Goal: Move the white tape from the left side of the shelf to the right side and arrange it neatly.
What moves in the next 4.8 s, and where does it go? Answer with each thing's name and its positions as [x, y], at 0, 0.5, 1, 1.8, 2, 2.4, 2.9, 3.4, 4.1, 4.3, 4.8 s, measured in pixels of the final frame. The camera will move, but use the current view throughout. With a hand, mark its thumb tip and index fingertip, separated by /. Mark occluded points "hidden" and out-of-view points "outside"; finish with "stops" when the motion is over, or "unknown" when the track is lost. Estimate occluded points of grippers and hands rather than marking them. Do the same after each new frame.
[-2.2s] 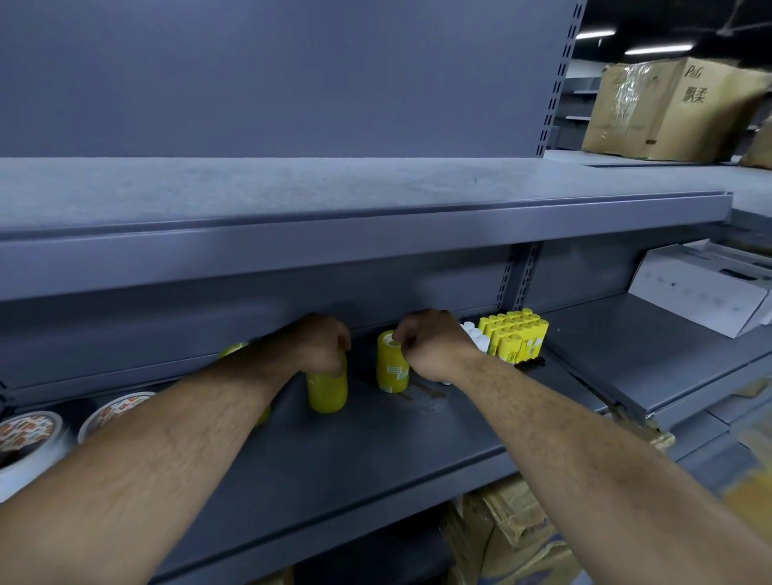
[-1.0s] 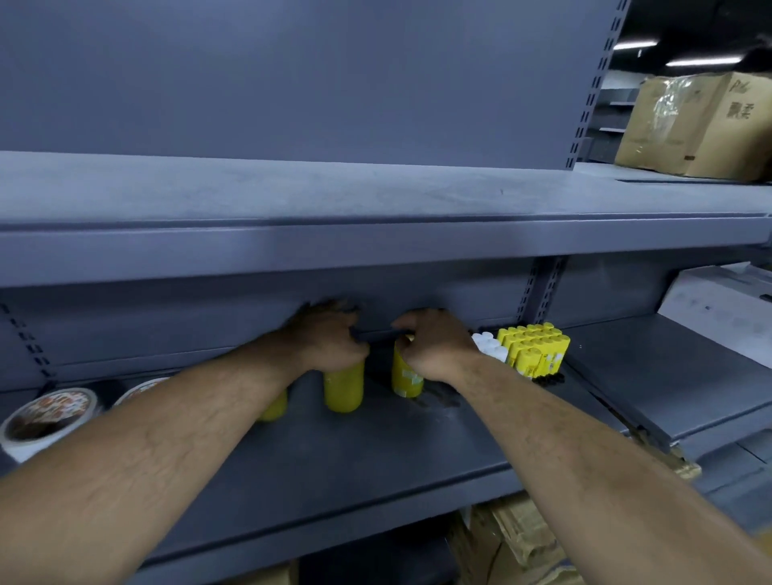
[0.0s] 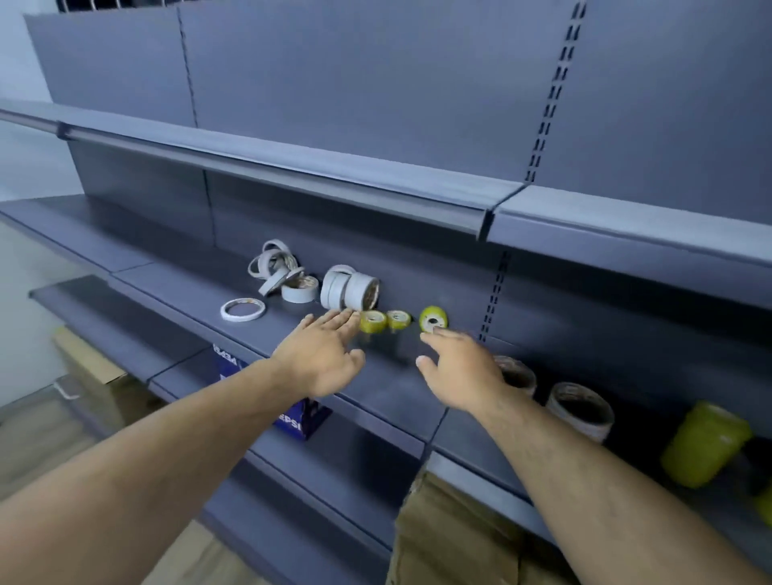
small yellow tape roll: [373, 326] [373, 326] [370, 326] [404, 349] [404, 351] [407, 351] [394, 346] [398, 355] [394, 352] [399, 359] [388, 362]
small yellow tape roll: [373, 318] [373, 318] [371, 317] [420, 335] [418, 339] [435, 329] [431, 335] [424, 328] [423, 330] [435, 345] [499, 396]
left hand: [358, 345]/[357, 308] [316, 326]/[320, 297] [339, 322]/[338, 328] [376, 338]/[383, 337] [375, 340]/[387, 333] [397, 351]/[390, 351] [382, 350]/[379, 338] [388, 352]/[388, 343] [381, 358]/[391, 343] [381, 364]/[400, 351] [392, 360]/[394, 356]
right hand: [422, 355]/[426, 337] [380, 336]/[385, 326] [373, 331]/[368, 308] [401, 342]/[421, 335] [398, 341]/[424, 325] [422, 322]/[430, 328] [418, 321]/[428, 329] [403, 321]/[420, 329] [406, 334]/[426, 327] [414, 350]/[440, 342] [473, 398]/[504, 388]

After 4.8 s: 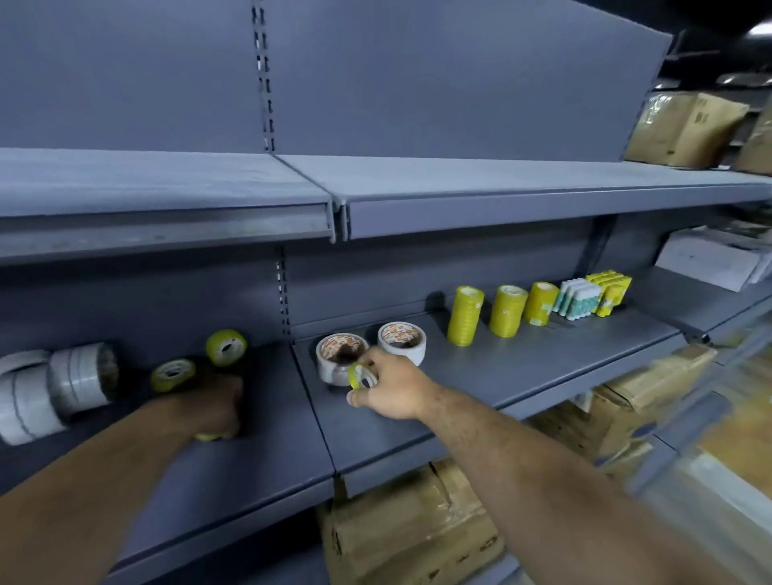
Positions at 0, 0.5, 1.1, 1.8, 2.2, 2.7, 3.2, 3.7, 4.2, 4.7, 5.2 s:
small yellow tape roll: [210, 433] [424, 344] [532, 331] [493, 275] [490, 273] [508, 273] [529, 278] [524, 283] stops
small yellow tape roll: [361, 376] [497, 351] [555, 315] [514, 285] [507, 289] [506, 289] hidden hidden hidden hidden hidden
left hand: [226, 428]/[218, 422] [421, 350]/[417, 349] [529, 341]/[530, 325] [501, 289]/[490, 262] [498, 289]/[485, 260] [514, 284]/[508, 261] [532, 290]/[525, 277] [530, 296]/[524, 282] [530, 298]/[521, 286] [533, 300]/[519, 283] [533, 264]/[508, 249]
right hand: [348, 397]/[359, 367] [485, 365]/[491, 349] [543, 328]/[547, 309] [517, 302]/[513, 292] [512, 307]/[504, 294] [514, 306]/[493, 268] [553, 287]/[537, 269] stops

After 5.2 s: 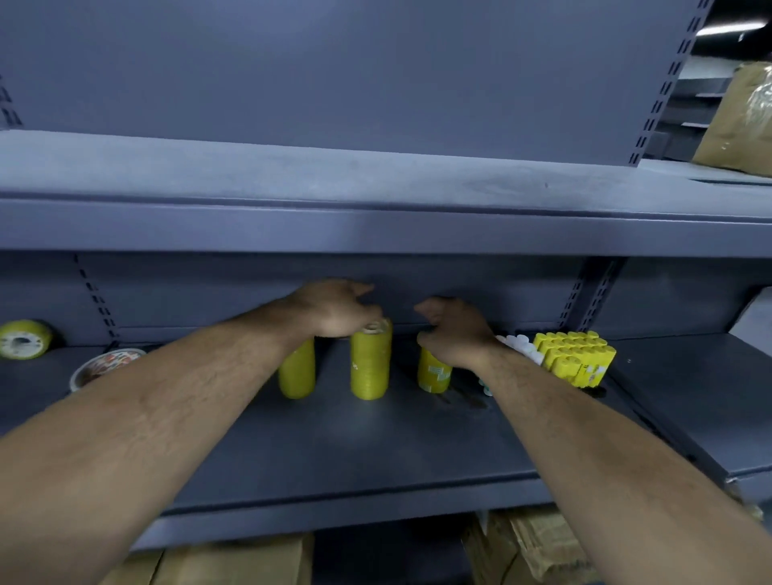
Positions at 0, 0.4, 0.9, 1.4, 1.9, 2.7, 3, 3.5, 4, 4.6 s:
small yellow tape roll: [23, 339] [23, 339] [23, 339] [23, 339] [9, 339] [27, 364] [29, 368] stops
left hand: [381, 308]/[373, 279] [267, 324]/[263, 296] outside outside outside outside outside outside outside outside
right hand: [423, 339]/[414, 311] [347, 321]/[362, 289] outside/[10, 367] outside outside outside/[3, 346] outside/[10, 365] outside/[19, 358] outside/[19, 355] outside/[14, 359]

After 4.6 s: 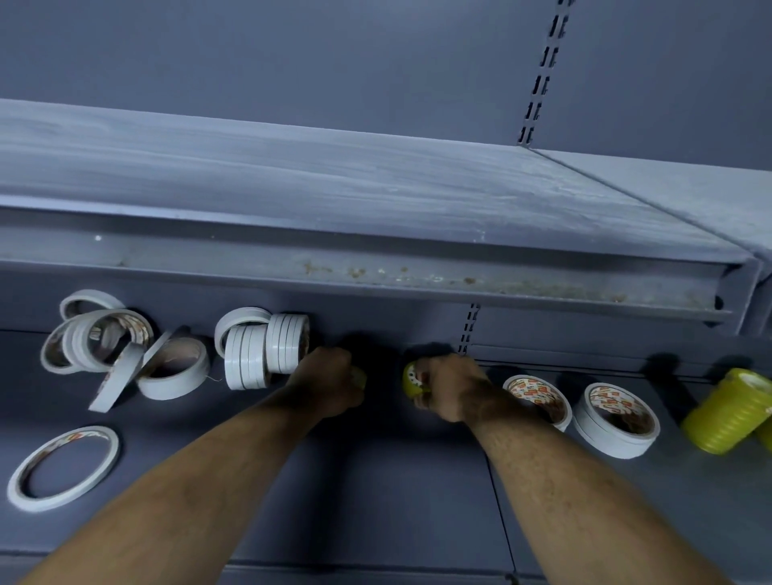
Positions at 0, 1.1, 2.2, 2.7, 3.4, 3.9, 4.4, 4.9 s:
small yellow tape roll: [357, 379] [360, 349] [694, 475] outside outside outside outside outside
small yellow tape roll: [414, 380] [408, 347] outside outside outside outside outside outside
left hand: [358, 389]/[341, 387] [358, 384]/[354, 369] [746, 519]/[703, 513] outside outside outside outside outside
right hand: [415, 398]/[417, 370] [406, 381]/[415, 356] outside outside outside outside outside outside

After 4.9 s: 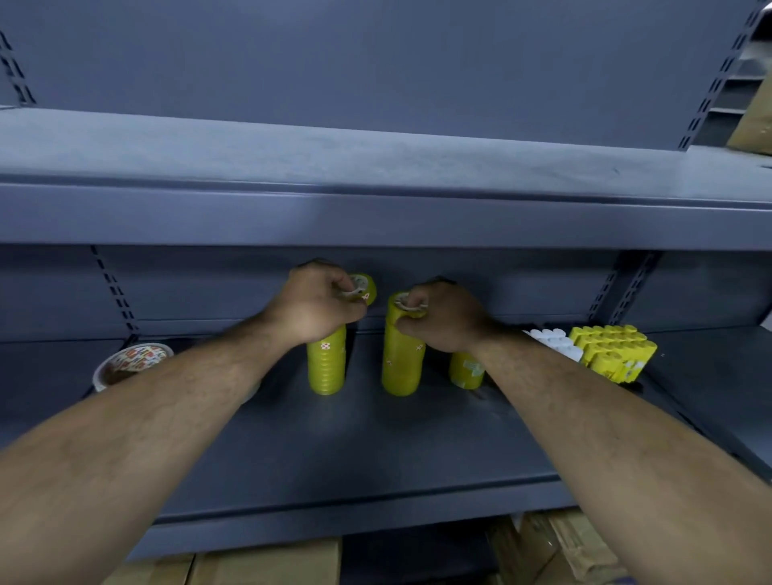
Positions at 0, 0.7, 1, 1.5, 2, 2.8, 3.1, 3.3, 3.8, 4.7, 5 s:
small yellow tape roll: [361, 289] [362, 297] [369, 296] [374, 298] [367, 295] [347, 289] [352, 291] [354, 293] [399, 285] [413, 300] [415, 301]
small yellow tape roll: [407, 304] [405, 307] [407, 307] [425, 279] [419, 283] [403, 301] [405, 302] [404, 302] [411, 313] stops
left hand: [361, 306]/[354, 298] [361, 315]/[352, 299] [380, 324]/[370, 278] [375, 323]/[376, 253] [368, 320]/[365, 257] [351, 304]/[353, 286] [355, 305]/[357, 288] [360, 307]/[360, 290] [411, 296]/[411, 281] [418, 314]/[421, 300] [420, 315]/[420, 299]
right hand: [401, 321]/[408, 306] [392, 330]/[407, 298] [389, 326]/[372, 296] [419, 293]/[426, 282] [414, 308]/[423, 287] [396, 318]/[408, 306] [397, 317]/[408, 303] [396, 317]/[408, 301] [442, 320]/[444, 277] [470, 325]/[462, 295] [437, 313]/[440, 297]

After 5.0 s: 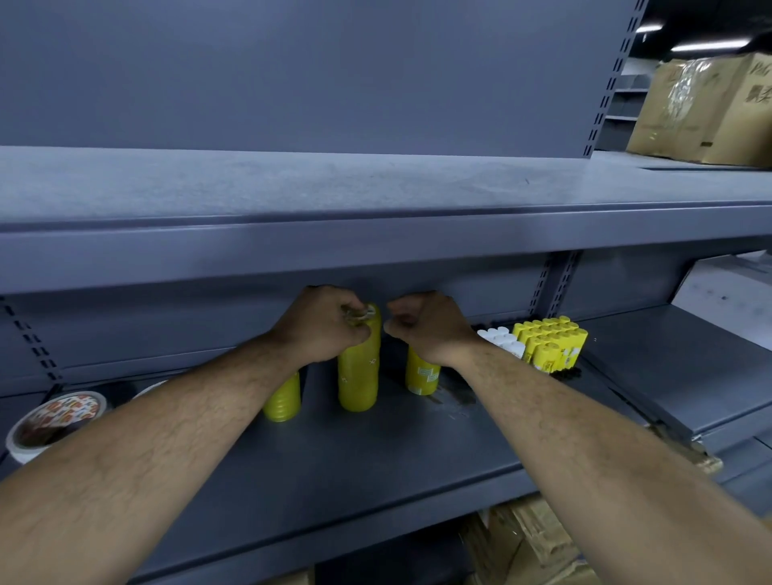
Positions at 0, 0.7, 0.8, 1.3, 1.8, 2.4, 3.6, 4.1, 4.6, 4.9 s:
left hand: [368, 329]/[368, 312] [356, 334]/[360, 316] [357, 334]/[359, 316] [354, 336]/[358, 309] [315, 330]/[313, 274] [240, 372]/[226, 318] unknown
right hand: [385, 325]/[388, 309] [377, 333]/[372, 311] [378, 333]/[372, 312] [374, 330]/[369, 314] [400, 323]/[391, 283] [340, 316]/[328, 279] outside outside outside outside

